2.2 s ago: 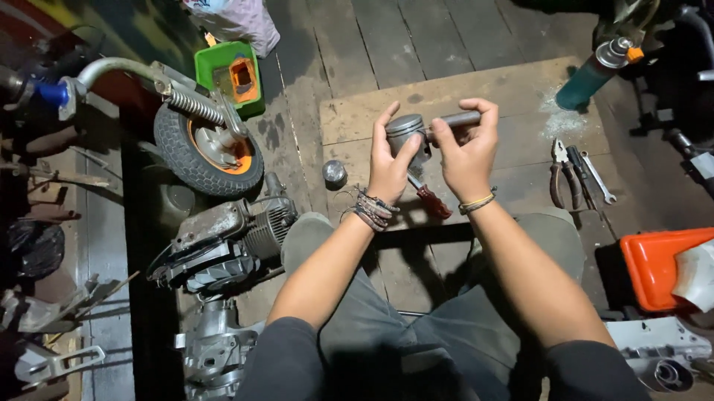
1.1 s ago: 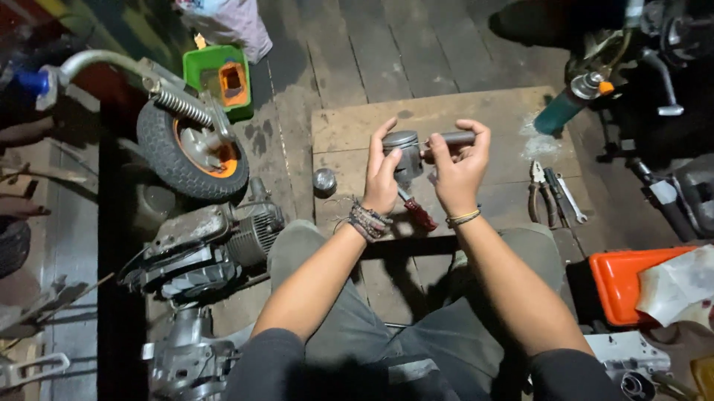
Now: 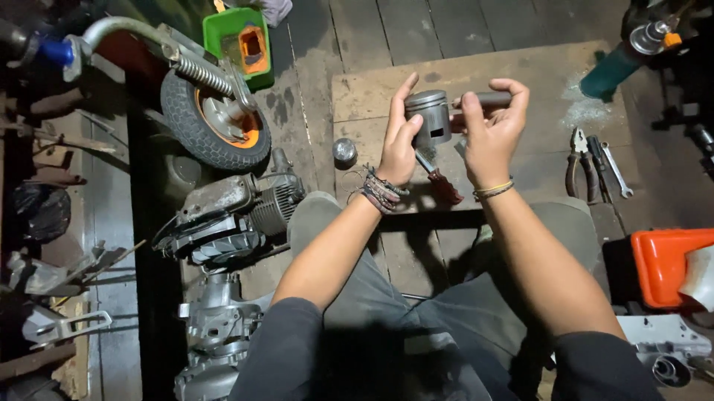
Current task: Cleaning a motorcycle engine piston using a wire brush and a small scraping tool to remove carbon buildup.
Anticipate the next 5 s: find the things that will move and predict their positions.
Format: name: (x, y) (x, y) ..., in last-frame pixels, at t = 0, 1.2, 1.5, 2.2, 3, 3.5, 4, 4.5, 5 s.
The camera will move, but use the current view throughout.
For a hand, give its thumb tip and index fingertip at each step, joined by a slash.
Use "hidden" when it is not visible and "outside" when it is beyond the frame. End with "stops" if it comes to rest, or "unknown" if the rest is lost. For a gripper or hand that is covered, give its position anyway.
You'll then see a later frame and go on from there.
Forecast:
small dark cylindrical scraping tool: (485, 100) (483, 99) (484, 99) (485, 100) (470, 103) (469, 104) (469, 103) (463, 107) (488, 98)
left hand: (419, 116)/(413, 76) (441, 115)/(424, 72) (437, 113)/(419, 73) (443, 117)/(418, 79) (437, 119)/(415, 83) (438, 123)/(417, 85) (434, 115)/(409, 81) (433, 118)/(403, 80) (443, 124)/(396, 73)
right hand: (468, 94)/(493, 86) (469, 91)/(487, 81) (467, 94)/(492, 80) (462, 97)/(494, 82) (449, 106)/(480, 89) (448, 106)/(479, 87) (454, 104)/(475, 90) (452, 107)/(473, 99) (477, 91)/(495, 85)

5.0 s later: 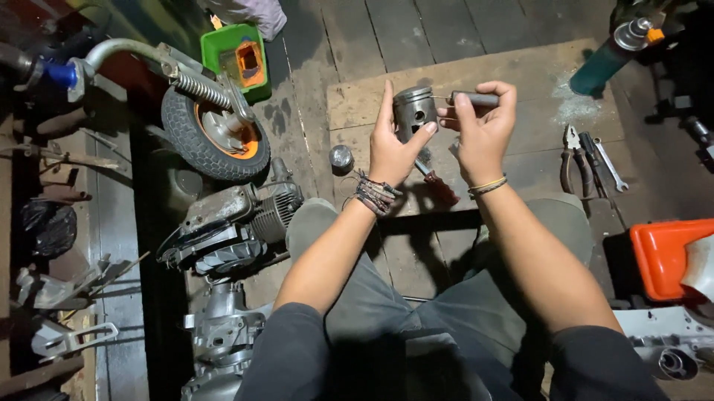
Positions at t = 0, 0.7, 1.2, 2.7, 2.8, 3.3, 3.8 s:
small dark cylindrical scraping tool: (475, 99) (467, 104) (463, 106) (470, 101) (469, 102) (470, 101) (457, 107)
right hand: (464, 93)/(481, 87) (459, 101)/(475, 95) (453, 104)/(471, 98) (457, 97)/(474, 90) (457, 99)/(472, 91) (455, 99)/(472, 92) (444, 108)/(459, 98)

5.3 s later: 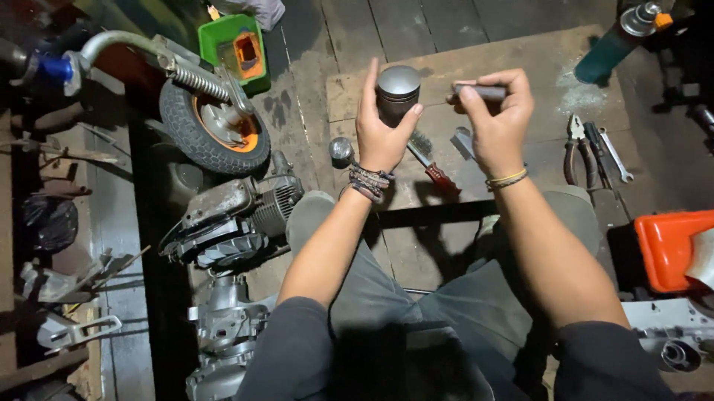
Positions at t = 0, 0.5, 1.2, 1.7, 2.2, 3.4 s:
grey metal piston: (398, 95) (399, 94) (403, 101) (406, 106) (406, 108) (412, 113)
small dark cylindrical scraping tool: (480, 92) (459, 107) (460, 105) (456, 110) (451, 124) (452, 115)
left hand: (417, 106)/(373, 62) (423, 107)/(380, 68) (427, 108)/(395, 73) (421, 108)/(397, 76) (414, 108)/(397, 80) (397, 96)/(409, 94)
right hand: (465, 87)/(483, 84) (442, 109)/(451, 95) (448, 104)/(444, 94) (449, 106)/(444, 97) (444, 119)/(436, 109) (443, 115)/(433, 107)

